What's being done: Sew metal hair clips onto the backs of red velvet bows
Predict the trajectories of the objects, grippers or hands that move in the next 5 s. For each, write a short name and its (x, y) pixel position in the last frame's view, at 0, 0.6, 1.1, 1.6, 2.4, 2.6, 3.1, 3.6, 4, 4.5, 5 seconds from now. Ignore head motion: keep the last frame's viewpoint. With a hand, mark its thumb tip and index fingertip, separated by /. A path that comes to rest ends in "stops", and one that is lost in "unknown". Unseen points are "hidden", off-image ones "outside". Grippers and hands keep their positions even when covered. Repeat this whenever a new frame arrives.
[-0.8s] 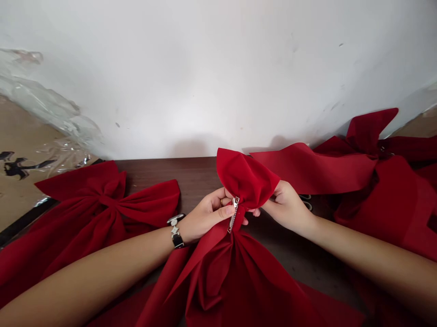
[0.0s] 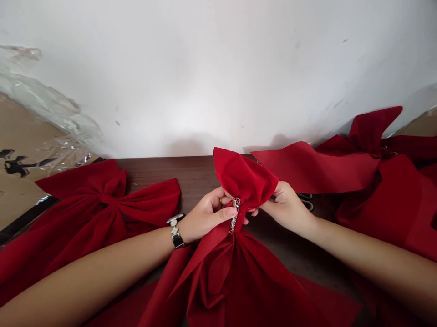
silver metal hair clip: (234, 215) (235, 217) (235, 217) (235, 219) (236, 220) (236, 221) (235, 219) (234, 218) (237, 221) (238, 224) (233, 223)
left hand: (239, 210)/(245, 200) (240, 212)/(249, 200) (239, 213)/(246, 199) (240, 215)/(247, 200) (241, 216)/(245, 201) (242, 217)/(241, 204) (239, 215)/(245, 203) (240, 214)/(236, 207) (243, 216)/(236, 210) (244, 219)/(245, 209) (234, 193)/(239, 197)
right hand: (245, 199)/(253, 208) (246, 204)/(252, 208) (245, 204)/(256, 210) (246, 206)/(254, 211) (249, 204)/(259, 210) (256, 201)/(263, 210) (253, 204)/(256, 210) (260, 200)/(268, 214) (262, 202)/(274, 219) (261, 202)/(265, 217) (257, 202)/(257, 214)

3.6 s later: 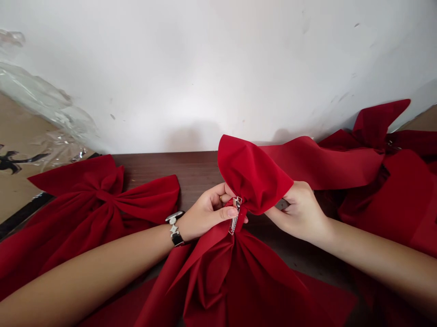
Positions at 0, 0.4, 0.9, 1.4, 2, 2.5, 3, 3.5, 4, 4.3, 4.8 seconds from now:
red velvet bow: (237, 232) (240, 233) (242, 237) (237, 236) (227, 234) (226, 235) (227, 235) (227, 238) (227, 237) (235, 239) (235, 235)
silver metal hair clip: (235, 215) (238, 218) (239, 221) (233, 220) (226, 218) (227, 220) (227, 221) (227, 223) (228, 221) (234, 223) (234, 219)
left hand: (241, 211)/(237, 203) (244, 213)/(237, 206) (245, 216)/(246, 206) (235, 190)/(240, 194) (240, 196)/(237, 201) (239, 198)/(238, 201) (239, 197)/(244, 198) (238, 199)/(244, 199) (241, 198)/(244, 196) (237, 211)/(245, 196) (241, 220)/(246, 208)
right hand: (262, 197)/(270, 211) (264, 198)/(276, 216) (262, 198)/(266, 214) (258, 198)/(258, 211) (253, 200)/(254, 210) (248, 206)/(257, 217) (252, 207)/(258, 218) (258, 208)/(266, 223) (253, 203)/(257, 214) (255, 201)/(257, 214) (255, 199)/(258, 212)

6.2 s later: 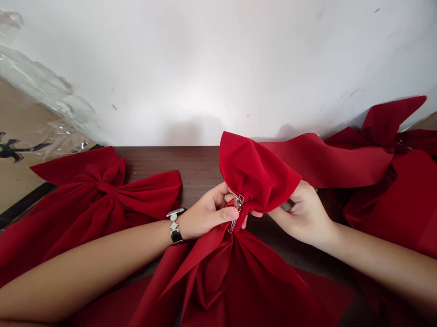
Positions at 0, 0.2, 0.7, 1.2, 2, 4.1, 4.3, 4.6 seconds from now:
red velvet bow: (237, 230) (238, 229) (240, 230) (232, 214) (240, 220) (240, 222) (237, 221) (234, 221)
silver metal hair clip: (236, 213) (237, 214) (240, 214) (232, 195) (240, 208) (236, 206) stops
sewing needle with red thread: hidden hidden hidden hidden hidden hidden (294, 190) (241, 198)
left hand: (242, 213)/(249, 200) (243, 214)/(243, 202) (247, 215)/(238, 203) (241, 190)/(229, 186) (251, 206)/(243, 189) (243, 206)/(241, 190) (241, 204)/(239, 190) (238, 206)/(237, 200)
right hand: (260, 197)/(263, 210) (262, 200)/(265, 212) (268, 200)/(280, 219) (251, 200)/(235, 178) (246, 193)/(244, 198) unknown

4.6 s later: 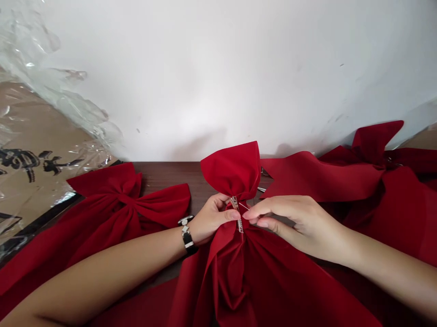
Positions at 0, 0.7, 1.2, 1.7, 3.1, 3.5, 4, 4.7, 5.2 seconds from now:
red velvet bow: (239, 228) (241, 235) (243, 236) (244, 237) (245, 242) (242, 238) (238, 236) (243, 241) (241, 242)
silver metal hair clip: (238, 214) (240, 223) (242, 224) (243, 226) (243, 232) (240, 224) (235, 223) (243, 227) (240, 229)
sewing needle with red thread: (244, 207) (247, 213) (247, 217) (247, 217) (246, 225) (245, 219) hidden hidden (248, 223)
left hand: (242, 214)/(241, 210) (244, 220)/(244, 217) (247, 223)/(251, 209) (248, 226)/(251, 211) (247, 235)/(254, 216) (246, 222)/(251, 214) (244, 219)/(247, 215) (254, 226)/(253, 221) (246, 225)/(253, 231)
right hand: (258, 222)/(248, 222) (256, 231)/(254, 235) (254, 237)/(255, 242) (255, 238)/(256, 245) (246, 235)/(263, 239) (260, 216)/(270, 209) (268, 196)/(259, 197) (252, 212)/(254, 208) (275, 212)/(273, 209)

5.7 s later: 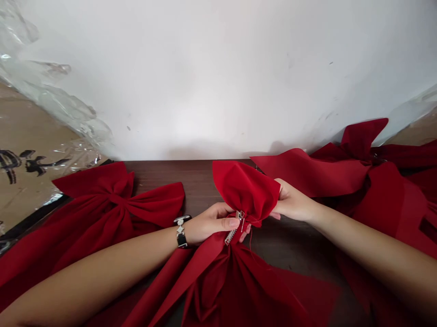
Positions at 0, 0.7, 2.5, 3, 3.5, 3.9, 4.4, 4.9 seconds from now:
silver metal hair clip: (234, 228) (237, 233) (235, 221) (235, 222) (234, 219) (233, 220) (235, 223) (236, 226)
sewing needle with red thread: (243, 224) (247, 231) hidden hidden hidden (274, 182) hidden hidden
left hand: (242, 222)/(246, 234) (246, 227)/(252, 237) (241, 218)/(242, 210) (241, 219)/(245, 209) (239, 215)/(241, 207) (238, 216)/(241, 206) (240, 221)/(245, 214) (242, 224)/(246, 221)
right hand: (254, 210)/(279, 217) (263, 215)/(274, 220) unknown

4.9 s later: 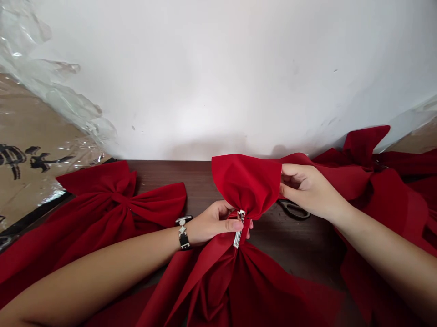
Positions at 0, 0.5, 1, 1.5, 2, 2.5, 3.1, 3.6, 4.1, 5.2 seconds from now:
left hand: (246, 227)/(250, 223) (249, 224)/(251, 225) (246, 221)/(250, 209) (246, 222)/(250, 208) (246, 222)/(251, 208) (244, 220)/(251, 208) (245, 221)/(251, 209) (245, 222)/(254, 208) (245, 222)/(252, 209) (248, 228)/(234, 211)
right hand: (267, 190)/(272, 192) (262, 190)/(260, 186) (265, 200)/(269, 204) (258, 196)/(261, 202) (263, 211)/(265, 213) (259, 209)/(263, 212) (258, 210)/(260, 212) (263, 208)/(267, 212) (261, 208)/(262, 212) (268, 210)/(268, 222)

